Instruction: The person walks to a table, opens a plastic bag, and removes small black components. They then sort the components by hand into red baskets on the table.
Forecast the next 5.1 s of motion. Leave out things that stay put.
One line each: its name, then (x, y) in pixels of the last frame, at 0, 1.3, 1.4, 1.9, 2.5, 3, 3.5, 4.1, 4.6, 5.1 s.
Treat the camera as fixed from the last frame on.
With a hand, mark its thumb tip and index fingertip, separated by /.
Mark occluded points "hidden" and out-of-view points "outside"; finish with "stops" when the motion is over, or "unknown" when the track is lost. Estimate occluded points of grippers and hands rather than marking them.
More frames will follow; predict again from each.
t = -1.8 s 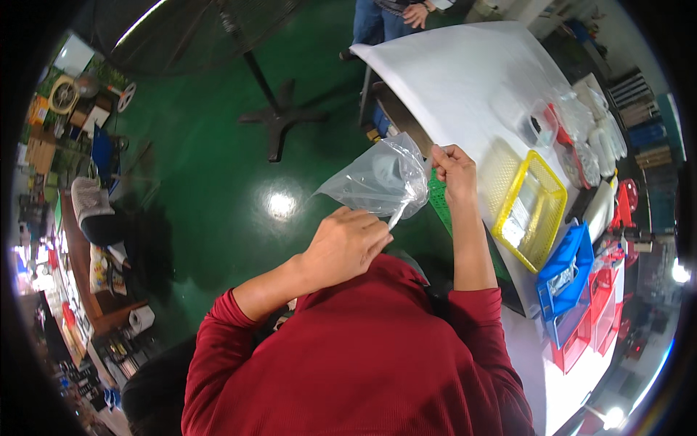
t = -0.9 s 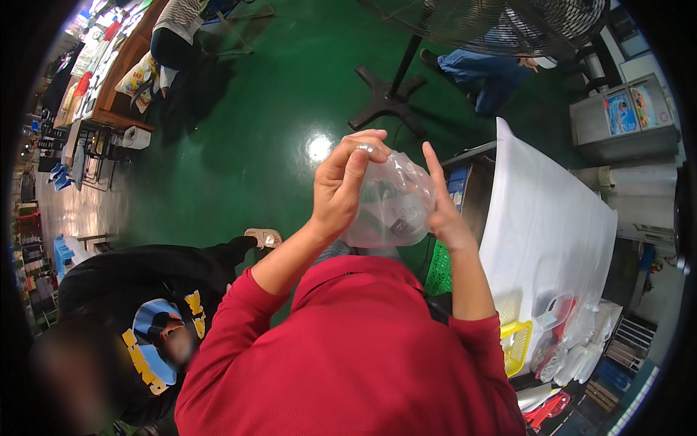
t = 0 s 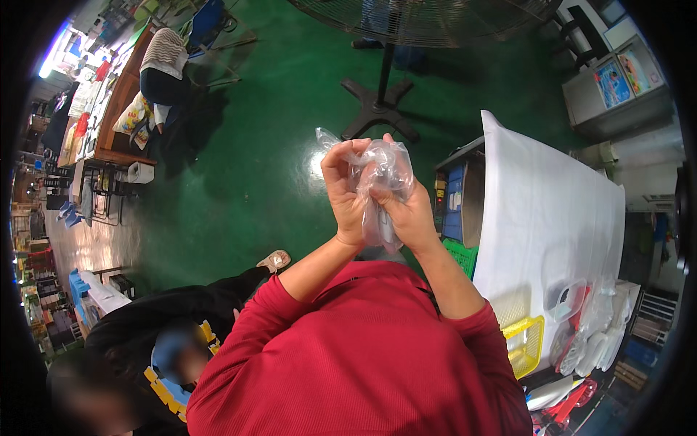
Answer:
clear plastic bag: (381, 183) (308, 140) (283, 118) (181, 65) outside outside outside (544, 3) (615, 85) (650, 161)
left hand: (376, 170)/(348, 143) (287, 162)/(290, 133) (267, 144)/(270, 115) (185, 60)/(183, 48) outside outside outside outside (620, 91)/(622, 90) (652, 163)/(652, 161)
right hand: (365, 190)/(386, 140) (305, 113)/(298, 114) (277, 99)/(273, 99) (188, 56)/(191, 57) outside outside outside outside (614, 86)/(617, 92) (653, 165)/(650, 164)

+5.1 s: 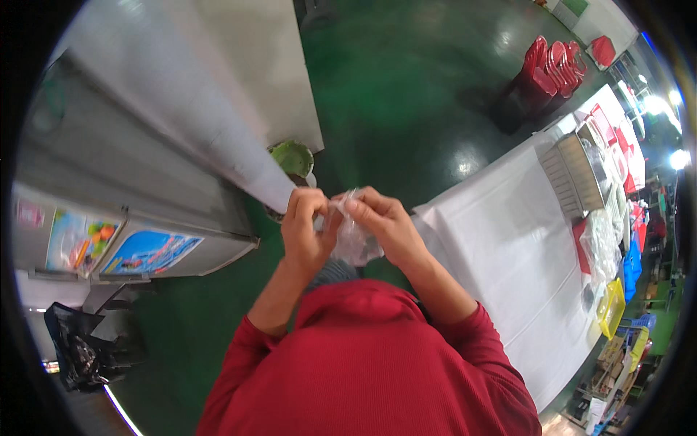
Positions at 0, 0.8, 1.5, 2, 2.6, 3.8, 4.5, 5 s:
clear plastic bag: (353, 233) (473, 40) (504, 86) (509, 119) (507, 121) hidden hidden hidden
large blue plastic crate: hidden (514, 169) (514, 169) (503, 228) (509, 216) (515, 202) (508, 214) (514, 168)
left hand: (345, 208)/(328, 208) (470, 44)/(474, 28) (498, 77)/(505, 81) (507, 110)/(512, 113) (505, 112)/(508, 114) (494, 104)/(496, 102) (490, 105)/(494, 104) (476, 99)/(481, 101)
right hand: (352, 199)/(341, 206) (482, 36)/(477, 38) (516, 156)/(516, 158) (503, 233)/(505, 237) (520, 227)/(517, 235) (533, 218)/(530, 223) (505, 219)/(510, 226) (507, 157)/(508, 167)

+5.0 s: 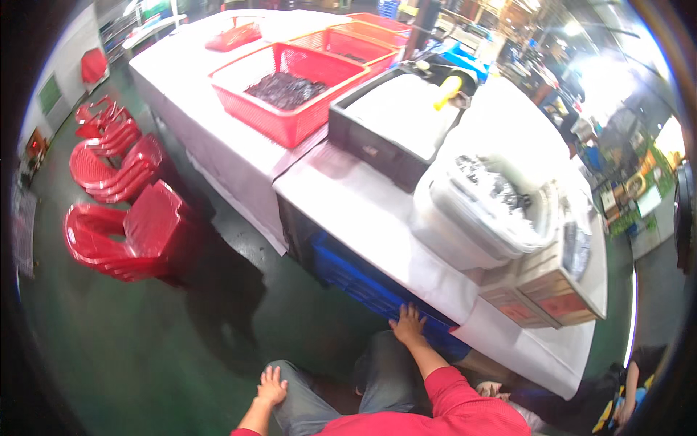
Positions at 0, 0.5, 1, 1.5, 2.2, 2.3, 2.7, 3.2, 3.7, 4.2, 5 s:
left hand: (288, 384)/(275, 367) (264, 376)/(266, 377) (242, 397)/(247, 397) (226, 431)/(229, 428) (193, 396)/(197, 395) (169, 369)/(173, 366) (164, 337)/(167, 334) (78, 256)/(84, 259) (70, 252)/(78, 267) (76, 263)/(73, 272) (76, 257)/(73, 267)
right hand: (391, 317)/(399, 308) (392, 378)/(392, 373) (378, 384)/(377, 380) (320, 387)/(321, 380) (187, 271)/(196, 270) (182, 269)/(188, 270) (212, 256)/(216, 259) (160, 247)/(165, 248) (320, 236)/(343, 218) (333, 221)/(338, 220) (338, 206)/(343, 209)

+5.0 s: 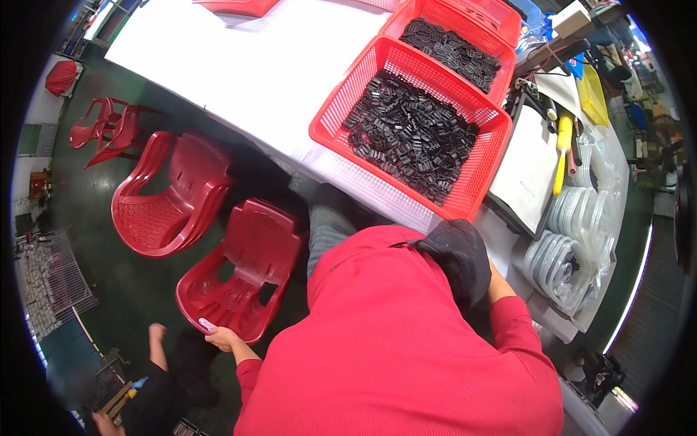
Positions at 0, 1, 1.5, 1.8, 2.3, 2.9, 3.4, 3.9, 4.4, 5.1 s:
small black plastic buckle: hidden hidden hidden (447, 149) (465, 128) (464, 129) (465, 145) (447, 149) (445, 147) (459, 138)
left hand: (208, 329)/(207, 335) (207, 330)/(206, 336) (218, 334)/(220, 340) stops
right hand: (462, 237)/(464, 236) (487, 213)/(486, 216) (445, 172)/(449, 165) (446, 143)/(444, 140) (464, 140)/(460, 117) (463, 141)/(461, 116) (468, 124)/(461, 134) (437, 151)/(442, 146) (435, 148)/(439, 141) (467, 119)/(457, 127)

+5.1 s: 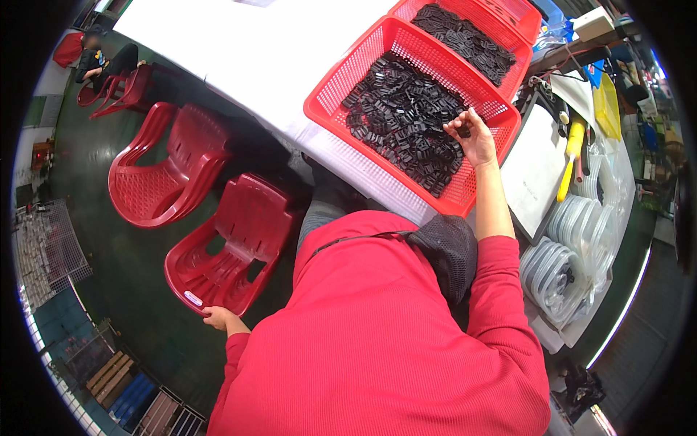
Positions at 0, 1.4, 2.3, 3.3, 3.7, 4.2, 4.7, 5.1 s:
small black plastic buckle: (463, 129) hidden (430, 150) (423, 144) (393, 124) (366, 71) (369, 56) (325, 67)
left hand: (202, 309)/(207, 317) (202, 311)/(206, 319) (271, 171)/(266, 156) (416, 148)/(419, 140) (397, 127)/(399, 117) (374, 56)/(384, 67) (355, 37)/(378, 48) (317, 58)/(330, 56)
right hand: (473, 109)/(462, 117) (413, 129)/(408, 123) (429, 156)/(426, 147) (429, 151)/(432, 141) (422, 170)/(421, 164) (391, 167)/(392, 160) (405, 159)/(405, 153) (416, 170)/(409, 168)

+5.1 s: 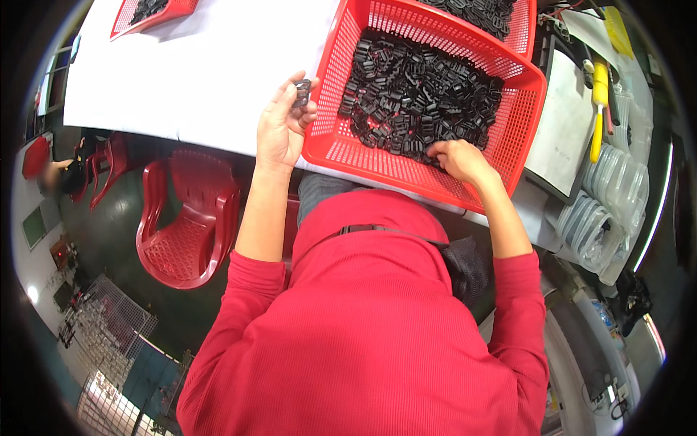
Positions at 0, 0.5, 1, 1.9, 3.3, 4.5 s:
small black plastic buckle: (302, 93) (304, 101) (303, 103) (352, 101) (352, 103) (353, 110)
left hand: (287, 89)/(300, 75) (286, 94)/(304, 81) (288, 97)/(303, 82) (333, 90)/(350, 78) (326, 96)/(346, 79) (332, 98)/(353, 84)
right hand: (441, 157)/(433, 154) (466, 146)/(461, 144) (458, 151)/(445, 146) (431, 133)/(431, 102) (386, 75)/(390, 47) (416, 123)/(423, 89)

